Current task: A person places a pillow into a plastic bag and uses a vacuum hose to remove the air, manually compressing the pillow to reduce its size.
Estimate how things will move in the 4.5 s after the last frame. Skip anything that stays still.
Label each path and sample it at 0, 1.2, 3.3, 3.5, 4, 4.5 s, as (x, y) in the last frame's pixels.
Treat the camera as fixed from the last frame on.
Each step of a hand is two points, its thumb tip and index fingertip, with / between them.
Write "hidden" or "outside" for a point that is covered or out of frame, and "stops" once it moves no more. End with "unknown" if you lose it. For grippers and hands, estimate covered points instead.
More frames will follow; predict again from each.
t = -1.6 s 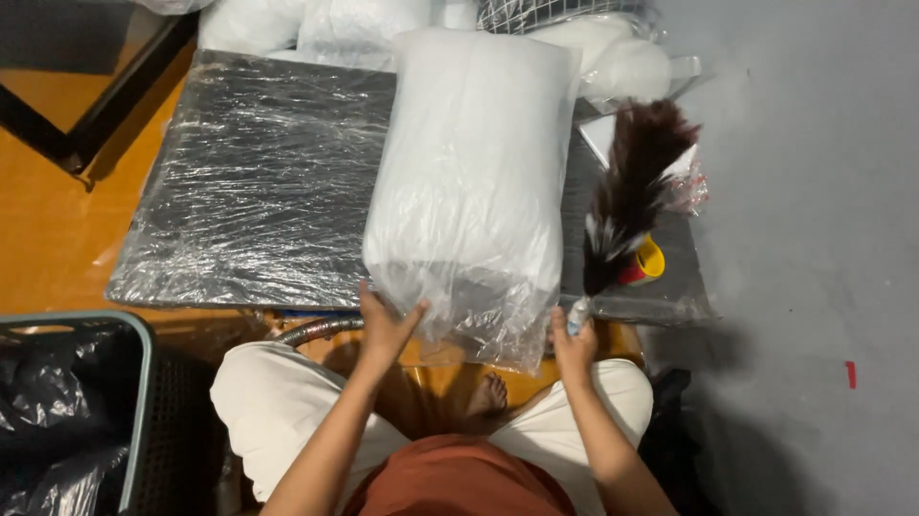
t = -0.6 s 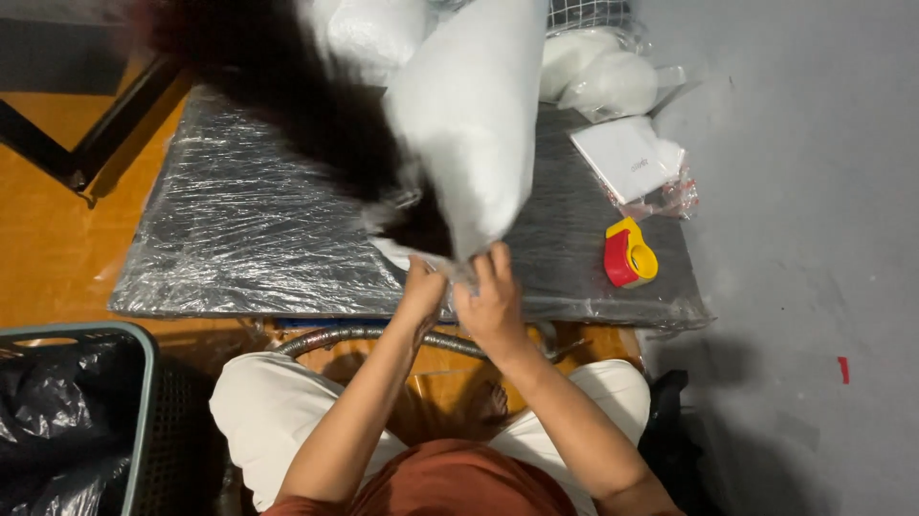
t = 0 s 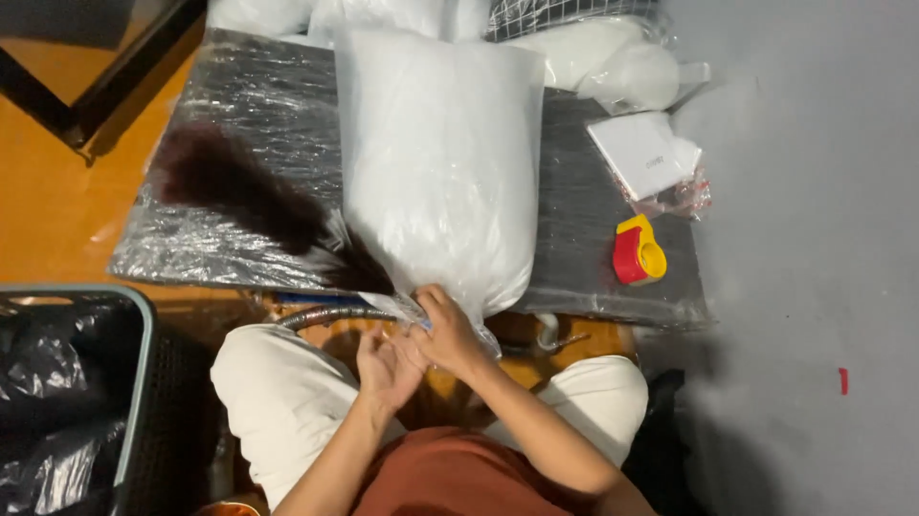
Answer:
white pillow in clear plastic bag: (442, 172) (440, 174) hidden (379, 192) (438, 203) (442, 209)
brown feather duster: (287, 222) (429, 252) (407, 257) (523, 145) (421, 182) (479, 44)
left hand: (378, 317)/(399, 329) (399, 306)/(399, 321) unknown
right hand: (416, 328)/(415, 305) (535, 323)/(528, 299) (517, 295)/(510, 277) (558, 246)/(565, 223) (513, 237)/(508, 211) (548, 89)/(558, 78)

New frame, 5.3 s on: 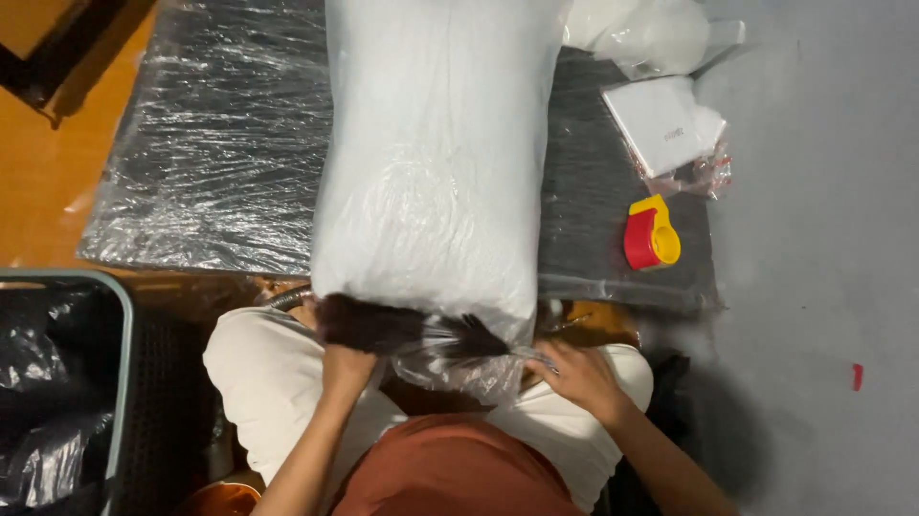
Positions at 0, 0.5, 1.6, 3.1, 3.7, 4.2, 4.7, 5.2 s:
white pillow in clear plastic bag: (435, 165) (439, 164) (431, 193) (435, 188) (436, 184) (425, 190) (432, 183) (442, 124)
brown feather duster: (431, 334) (438, 295) (569, 126) (446, 206) (460, 269) (567, 186) (598, 193) (598, 193)
left hand: (391, 333)/(314, 297) (387, 320)/(386, 317) (406, 345)/(394, 339) (407, 342)/(395, 339) (396, 351)/(380, 332) (299, 346)/(330, 329) (373, 279)/(338, 273) (392, 188)/(366, 189)
right hand: (528, 356)/(538, 346) (531, 346)/(542, 337) (575, 241)/(577, 242) (548, 274)/(547, 257) (554, 343)/(552, 328) (596, 307)/(592, 304) (525, 300)/(555, 282) (524, 215)/(553, 206)

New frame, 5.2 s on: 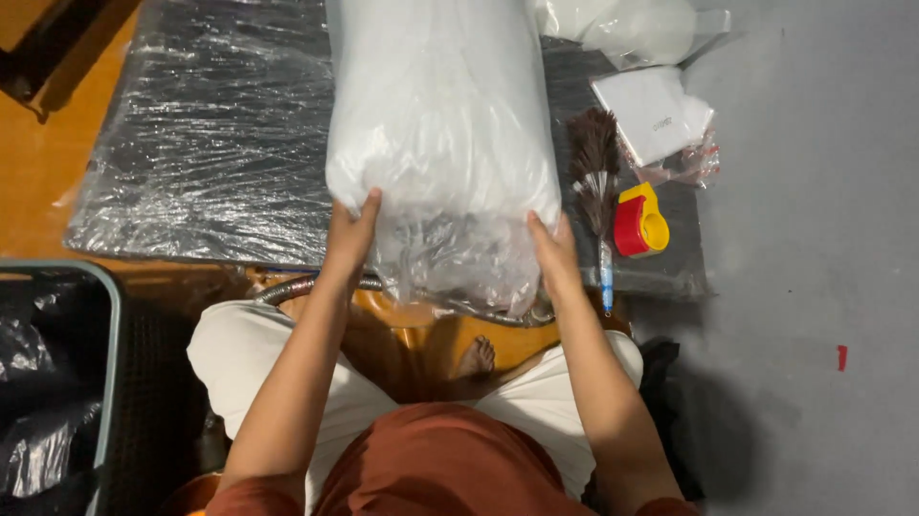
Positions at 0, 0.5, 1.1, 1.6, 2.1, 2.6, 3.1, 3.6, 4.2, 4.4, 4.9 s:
white pillow in clear plastic bag: (441, 122) (441, 142) (442, 143) (442, 145) (440, 141) (435, 142) (438, 137) (440, 136) (438, 149) (428, 159) (419, 174)
brown feather duster: (597, 193) (597, 193) (597, 193) (597, 193) (601, 185) (582, 191) (488, 207) (444, 282) (501, 198) (590, 157) (528, 162)
left hand: (389, 190)/(361, 189) (412, 307)/(414, 290) (411, 289)/(336, 267) (414, 283)/(392, 273) (415, 289)/(389, 283) (449, 284)/(407, 286) (423, 293)/(420, 290) (418, 300)/(420, 300) (392, 298)/(390, 294) (352, 291)/(350, 286) (322, 300)/(323, 297)
right hand: (526, 218)/(555, 207) (518, 302)/(514, 287) (497, 313)/(484, 304) (576, 277)/(585, 266) (599, 268)/(619, 270) (599, 267)/(613, 266) (571, 279)/(572, 268) (551, 290)/(552, 283) (564, 271)/(574, 269) (574, 259)/(576, 265) (560, 268)/(564, 268)

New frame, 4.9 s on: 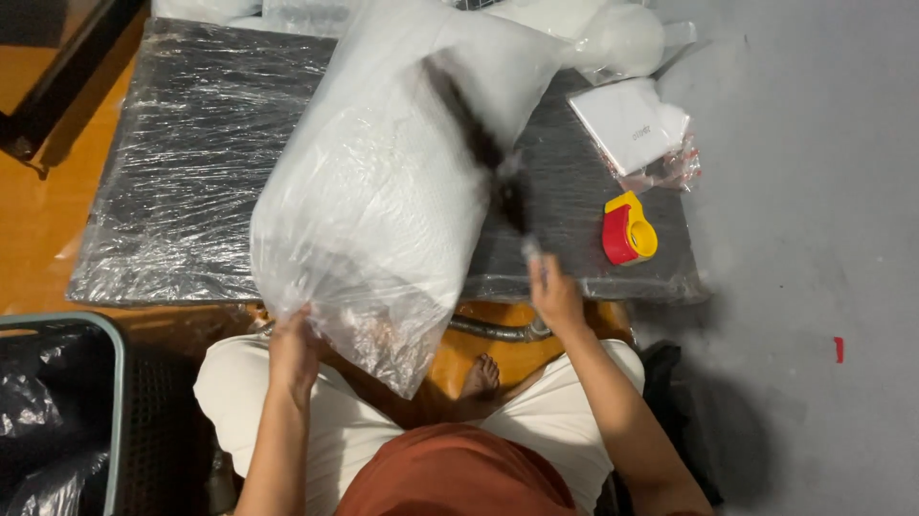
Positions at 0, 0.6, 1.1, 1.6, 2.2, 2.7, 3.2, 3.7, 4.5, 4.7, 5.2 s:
white pillow in clear plastic bag: (395, 183) (421, 177) (415, 166) (411, 168) (416, 174) (420, 171) (435, 153) (428, 146) (425, 154) stops
brown feather duster: (491, 161) (341, 257) (453, 135) (391, 300) (572, 169) (571, 134) stops
ribbed vacuum hose with grey nozzle: (481, 328) (481, 328) (481, 328) (481, 328) (481, 328) (481, 328) (481, 328) (481, 328) (388, 299) (364, 291) (302, 271)
left hand: (306, 310)/(307, 308) (406, 343)/(403, 337) (389, 335)/(381, 327) (392, 328)/(387, 330) (399, 342)/(377, 336) (323, 273)/(304, 271) (392, 236)/(377, 235) (393, 316)/(311, 260) (352, 271)/(347, 256) (352, 271)/(340, 255) (450, 327)/(443, 322)
right hand: (535, 265)/(540, 265) (474, 235)/(467, 217) (546, 233)/(554, 219) (518, 322)/(516, 305) (586, 269)/(595, 263) (512, 290)/(543, 268) (515, 268)/(522, 264) (497, 317)/(554, 270) (558, 251)/(568, 254) (544, 276)/(551, 268) (528, 295)/(526, 291)

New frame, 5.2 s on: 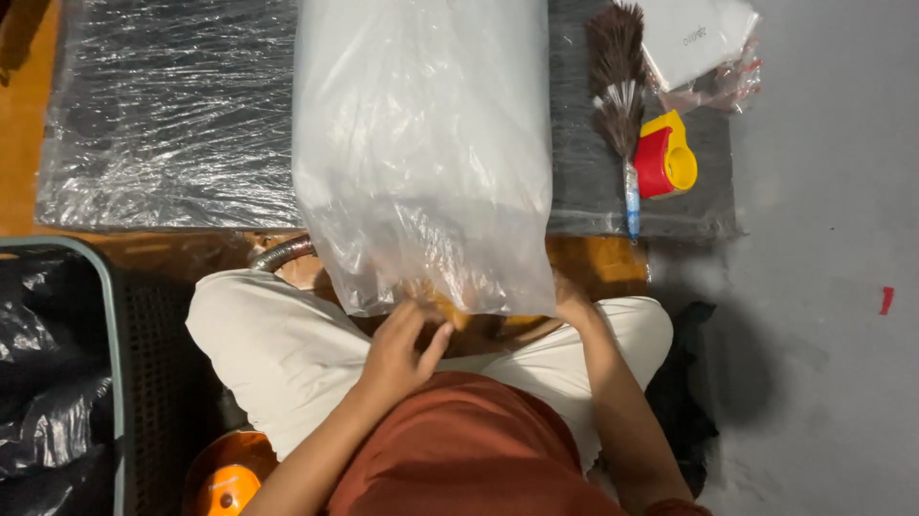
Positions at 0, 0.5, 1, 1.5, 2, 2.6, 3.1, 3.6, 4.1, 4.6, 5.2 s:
white pillow in clear plastic bag: (424, 129) (413, 125) (411, 121) (411, 118) (409, 115) (408, 118) (400, 126) (401, 129) (406, 128) stops
ribbed vacuum hose with grey nozzle: (284, 252) (275, 255) (271, 250) (264, 248) (263, 243) (262, 243) (252, 250) (259, 254) (259, 253) (258, 243) (263, 242)
left hand: (449, 322)/(441, 317) (455, 291)/(446, 296) (465, 280)/(459, 289) (465, 262)/(457, 263) (483, 261)/(474, 253) (487, 268)/(478, 251) stops
right hand: (531, 279)/(528, 273) (558, 313)/(569, 302) (495, 331)/(498, 311) (502, 262)/(533, 244) (506, 257)/(542, 236) (507, 252)/(540, 235) (503, 254)/(538, 232) (495, 299)/(502, 284) (505, 277)/(525, 241) (494, 275)/(515, 252) (497, 265)/(518, 246)

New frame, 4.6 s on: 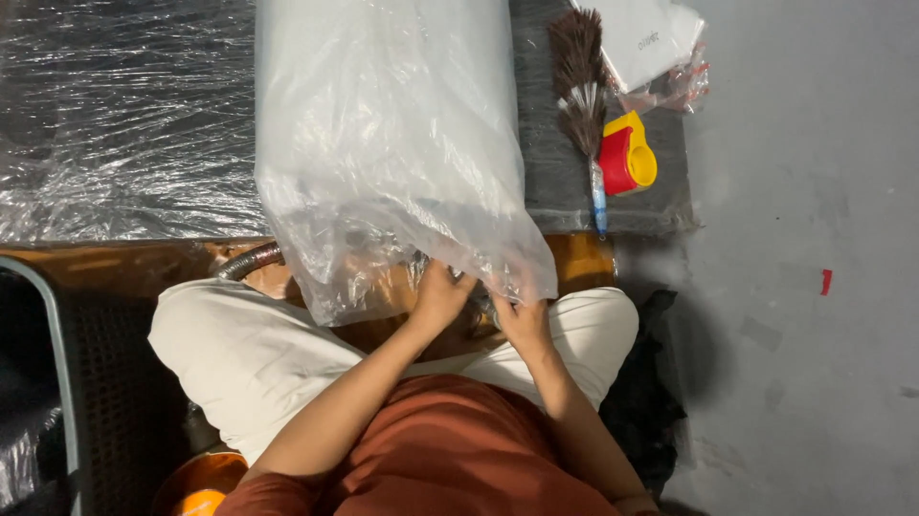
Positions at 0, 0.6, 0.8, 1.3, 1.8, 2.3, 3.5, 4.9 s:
ribbed vacuum hose with grey nozzle: (251, 259) (256, 261) (256, 262) (258, 267) (255, 270) (253, 274) (249, 267) (250, 280)
left hand: (476, 276)/(466, 256) (471, 277)/(469, 261) (470, 277)/(469, 261) (480, 292)/(471, 271) (495, 315)/(484, 289) (482, 297)/(469, 271) (473, 260)/(471, 259) (440, 257)/(426, 231)
right hand: (483, 280)/(503, 257) (487, 270)/(507, 252) (490, 267)/(510, 256) (485, 260)/(509, 259) (486, 255)/(504, 241) (498, 253)/(500, 242) (627, 290)/(599, 287) (485, 269)/(473, 268)

